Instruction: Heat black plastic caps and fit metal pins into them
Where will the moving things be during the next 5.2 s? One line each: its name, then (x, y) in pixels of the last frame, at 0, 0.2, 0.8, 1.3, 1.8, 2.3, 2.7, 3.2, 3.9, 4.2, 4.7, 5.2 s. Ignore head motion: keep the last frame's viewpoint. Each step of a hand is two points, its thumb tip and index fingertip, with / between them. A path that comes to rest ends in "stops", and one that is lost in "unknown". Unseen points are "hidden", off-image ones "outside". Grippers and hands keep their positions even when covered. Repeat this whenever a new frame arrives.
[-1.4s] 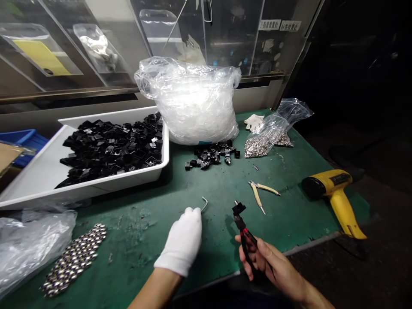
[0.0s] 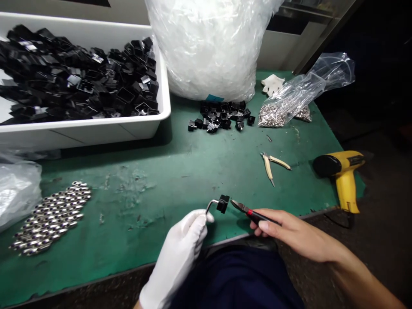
metal hex key: (208, 209) (206, 210) (212, 222) (220, 223) (218, 218) (216, 212) (215, 210) (214, 209) (212, 207) (211, 206) (208, 207) (204, 211)
red and black pliers: (253, 215) (256, 223) (254, 227) (257, 235) (249, 235) (243, 231) (240, 230) (236, 228) (232, 227) (231, 227) (227, 227) (228, 229)
black plastic cap: (223, 203) (222, 206) (231, 220) (238, 217) (237, 215) (234, 211) (233, 209) (231, 207) (228, 205) (228, 205) (225, 205) (223, 207)
small metal pin: hidden hidden (226, 219) (234, 219) (232, 214) (229, 210) (228, 208) (226, 206) (223, 204) (222, 204) (219, 203) (216, 206)
left hand: (207, 215)/(212, 223) (203, 218)/(206, 220) (208, 228)/(212, 232) (217, 226)/(219, 238) (216, 223)/(218, 234) (212, 218)/(216, 230) (211, 215)/(215, 227) (209, 216)/(214, 228) (208, 216)/(212, 224) (207, 215)/(212, 222) (206, 216)/(212, 226) (202, 219)/(208, 229)
right hand: (261, 225)/(248, 224) (266, 227)/(253, 240) (264, 234)/(252, 244) (256, 257)/(253, 256) (245, 256)/(245, 255) (236, 253)/(236, 252) (232, 251)/(231, 248) (228, 249)/(228, 246) (223, 250)/(223, 245) (222, 250)/(221, 246) (217, 251)/(217, 246) (221, 252)/(219, 247)

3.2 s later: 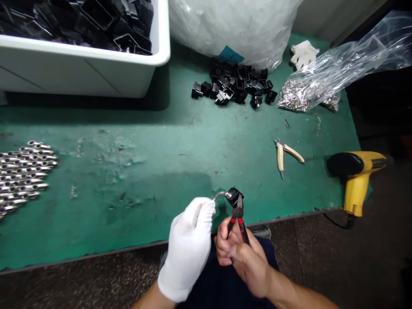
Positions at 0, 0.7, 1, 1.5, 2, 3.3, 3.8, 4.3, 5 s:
metal hex key: (215, 198) (212, 195) (212, 194) (209, 195) (204, 199) (199, 195) (156, 206) outside (6, 236)
red and black pliers: (238, 221) (232, 219) (231, 219) (226, 218) (227, 220) (245, 214) (241, 203) (213, 183) (206, 191)
black plastic cap: (234, 197) (230, 194) (230, 194) (227, 194) (224, 196) (226, 192) (226, 183) (197, 163) (189, 172)
small metal pin: (229, 195) (224, 192) (224, 192) (221, 190) (216, 193) (213, 190) (167, 197) outside (22, 220)
left hand: (208, 204)/(211, 217) (206, 203)/(210, 213) (205, 203)/(209, 211) (204, 204)/(209, 215) (199, 208)/(204, 217) (196, 203)/(201, 220) (143, 212)/(160, 231) outside (2, 252)/(11, 241)
right hand: (227, 244)/(225, 239) (222, 246)/(220, 237) (220, 245)/(218, 237) (213, 244)/(212, 237) (217, 244)/(215, 239) (249, 230)/(239, 223) (237, 222)/(233, 198) (210, 202)/(205, 183) (203, 210)/(197, 196)

